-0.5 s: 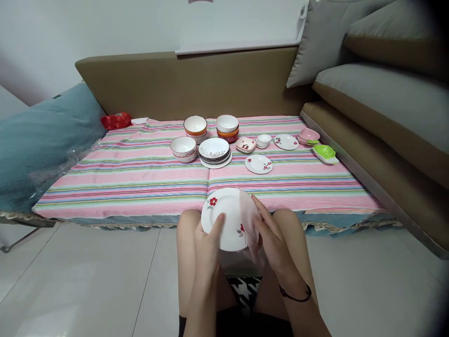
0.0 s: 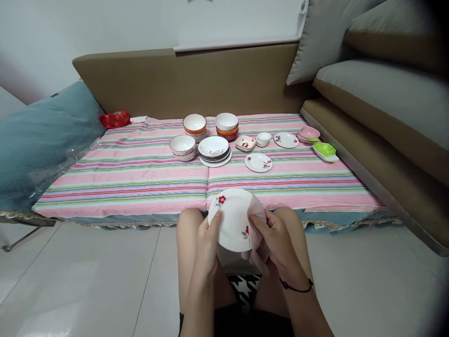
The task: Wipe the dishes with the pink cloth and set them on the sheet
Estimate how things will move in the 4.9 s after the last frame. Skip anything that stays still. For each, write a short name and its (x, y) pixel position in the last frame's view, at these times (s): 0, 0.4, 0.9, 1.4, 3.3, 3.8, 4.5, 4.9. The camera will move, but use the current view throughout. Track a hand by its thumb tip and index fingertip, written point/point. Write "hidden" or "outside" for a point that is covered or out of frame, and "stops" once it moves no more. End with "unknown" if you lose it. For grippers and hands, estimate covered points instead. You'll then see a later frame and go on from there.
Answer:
white plate with red flowers: (236, 220) (257, 195) (258, 199) (259, 200) (244, 238) (247, 247) (253, 246) (252, 246)
pink cloth: (258, 238) (273, 207) (260, 222) (262, 232) (260, 235) (260, 254) (266, 256) (249, 243)
left hand: (221, 209)/(226, 207) (260, 232)/(250, 233) (242, 219)/(243, 229) (260, 232)/(253, 223) (214, 211)/(230, 215) (226, 211)/(231, 235) (235, 214)/(233, 237) (235, 213)/(237, 230)
right hand: (250, 215)/(249, 216) (269, 198)/(269, 197) (270, 204)/(273, 211) (270, 204)/(273, 213) (260, 212)/(252, 210) (247, 219)/(247, 219) (258, 208)/(270, 225) (250, 226)/(239, 211)

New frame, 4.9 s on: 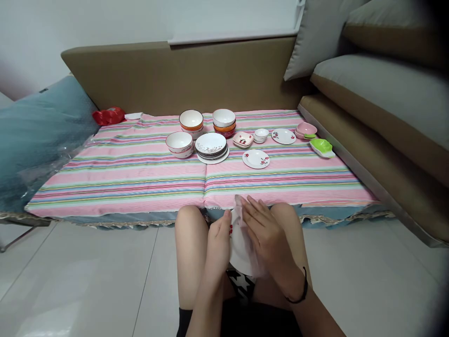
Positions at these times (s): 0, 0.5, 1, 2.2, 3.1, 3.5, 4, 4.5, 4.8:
white plate with red flowers: (249, 242) (250, 236) (245, 231) (242, 230) (234, 228) (236, 227) (233, 228) (230, 228) (235, 228)
pink cloth: (246, 239) (249, 213) (251, 216) (247, 212) (242, 220) (233, 241) (242, 226) (247, 229) (247, 227)
left hand: (232, 209)/(234, 227) (228, 206)/(239, 211) (221, 203)/(235, 205) (216, 206)/(227, 206) (207, 207)/(214, 218) (210, 208)/(222, 214) (206, 208)/(214, 218) (205, 207)/(213, 217) (207, 209)/(220, 219)
right hand: (247, 222)/(237, 207) (250, 239)/(236, 223) (271, 249)/(254, 236) (245, 234)/(236, 215) (228, 256)/(212, 246) (227, 234)/(219, 216) (244, 239)/(242, 221) (249, 258)/(240, 253) (234, 266)/(223, 257)

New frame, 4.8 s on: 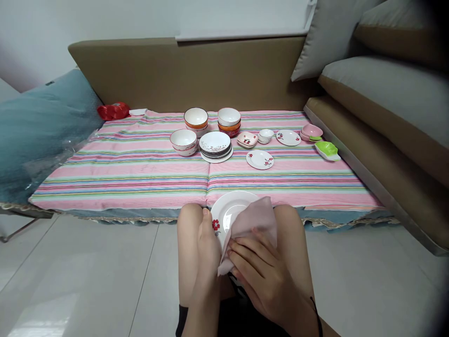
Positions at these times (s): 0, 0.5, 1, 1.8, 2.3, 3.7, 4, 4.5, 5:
white plate with red flowers: (239, 227) (245, 228) (231, 223) (249, 229) (244, 227) (238, 226) (237, 222) (243, 225) (248, 229)
pink cloth: (253, 227) (248, 232) (246, 224) (251, 224) (249, 225) (254, 233) (254, 225) (249, 225) (251, 242)
left hand: (212, 208)/(224, 218) (217, 208)/(226, 222) (202, 207)/(212, 203) (219, 208)/(230, 208) (217, 207)/(224, 215) (211, 209)/(227, 206) (210, 209)/(228, 209) (220, 207)/(234, 205) (220, 210)/(234, 216)
right hand: (239, 266)/(227, 256) (233, 241)/(230, 218) (233, 268)/(233, 234) (227, 266)/(233, 222) (233, 266)/(231, 224) (247, 260)/(250, 219) (238, 288)/(239, 239) (230, 236)/(224, 209) (245, 203)/(255, 212)

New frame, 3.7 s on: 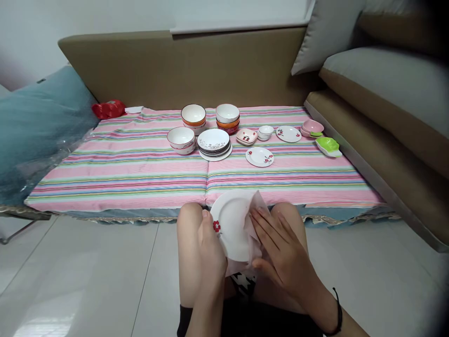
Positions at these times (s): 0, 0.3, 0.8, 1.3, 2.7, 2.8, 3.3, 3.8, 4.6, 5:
white plate with red flowers: (239, 227) (237, 222) (243, 225) (248, 230) (248, 244) (248, 245) (250, 242) (250, 242) (255, 238) (262, 230)
pink cloth: (255, 234) (255, 226) (249, 225) (251, 243) (253, 251) (252, 254) (252, 247) (247, 247) (256, 241) (264, 234)
left hand: (210, 210)/(227, 206) (209, 209)/(227, 209) (219, 207)/(234, 205) (219, 211)/(234, 216) (239, 223)/(242, 227) (233, 219)/(239, 226) (238, 222)/(233, 214) (233, 217)/(233, 215) (226, 226)/(226, 212) (240, 233)/(234, 210)
right hand: (248, 261)/(251, 219) (239, 290)/(240, 240) (230, 237)/(224, 210) (245, 203)/(256, 211) (251, 211)/(248, 207) (247, 216)/(243, 208) (253, 217)/(249, 209) (247, 221)/(240, 213) (262, 215)/(257, 207) (272, 208)/(271, 201)

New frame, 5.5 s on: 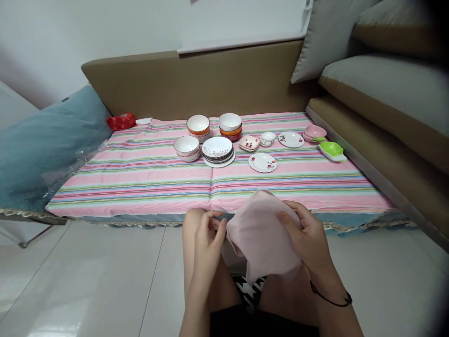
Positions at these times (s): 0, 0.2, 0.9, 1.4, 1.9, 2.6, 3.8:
white plate with red flowers: (269, 234) (271, 235) (268, 247) (265, 248) (269, 254) (265, 255) (253, 240)
pink cloth: (264, 236) (265, 234) (267, 263) (264, 253) (270, 263) (269, 272) (263, 273)
left hand: (225, 222)/(226, 215) (234, 230)/(230, 225) (237, 224)/(251, 222) (236, 223)/(248, 221) (244, 239)/(251, 220) (242, 250)/(250, 254) (232, 232)/(239, 218)
right hand: (279, 211)/(279, 205) (282, 210)/(281, 206) (269, 221)/(264, 213) (266, 220)/(261, 212) (264, 222)/(257, 215) (265, 245)/(239, 220) (255, 212)/(264, 221)

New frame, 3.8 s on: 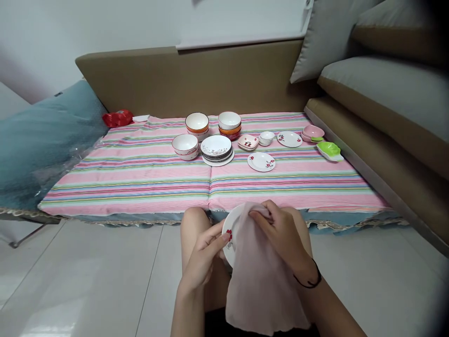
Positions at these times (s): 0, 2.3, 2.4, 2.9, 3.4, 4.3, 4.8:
white plate with red flowers: (251, 240) (293, 218) (287, 221) (256, 229) (250, 215) (249, 210) (252, 216)
pink cloth: (261, 272) (302, 255) (303, 249) (283, 242) (268, 236) (263, 222) (270, 221)
left hand: (231, 231)/(238, 217) (248, 272)/(236, 222) (247, 244)/(241, 212) (236, 221)/(237, 222) (229, 207)/(233, 219) (223, 200)/(229, 198) (231, 197)/(235, 194)
right hand: (254, 211)/(262, 220) (328, 199)/(304, 193) (325, 196)/(303, 192) unknown

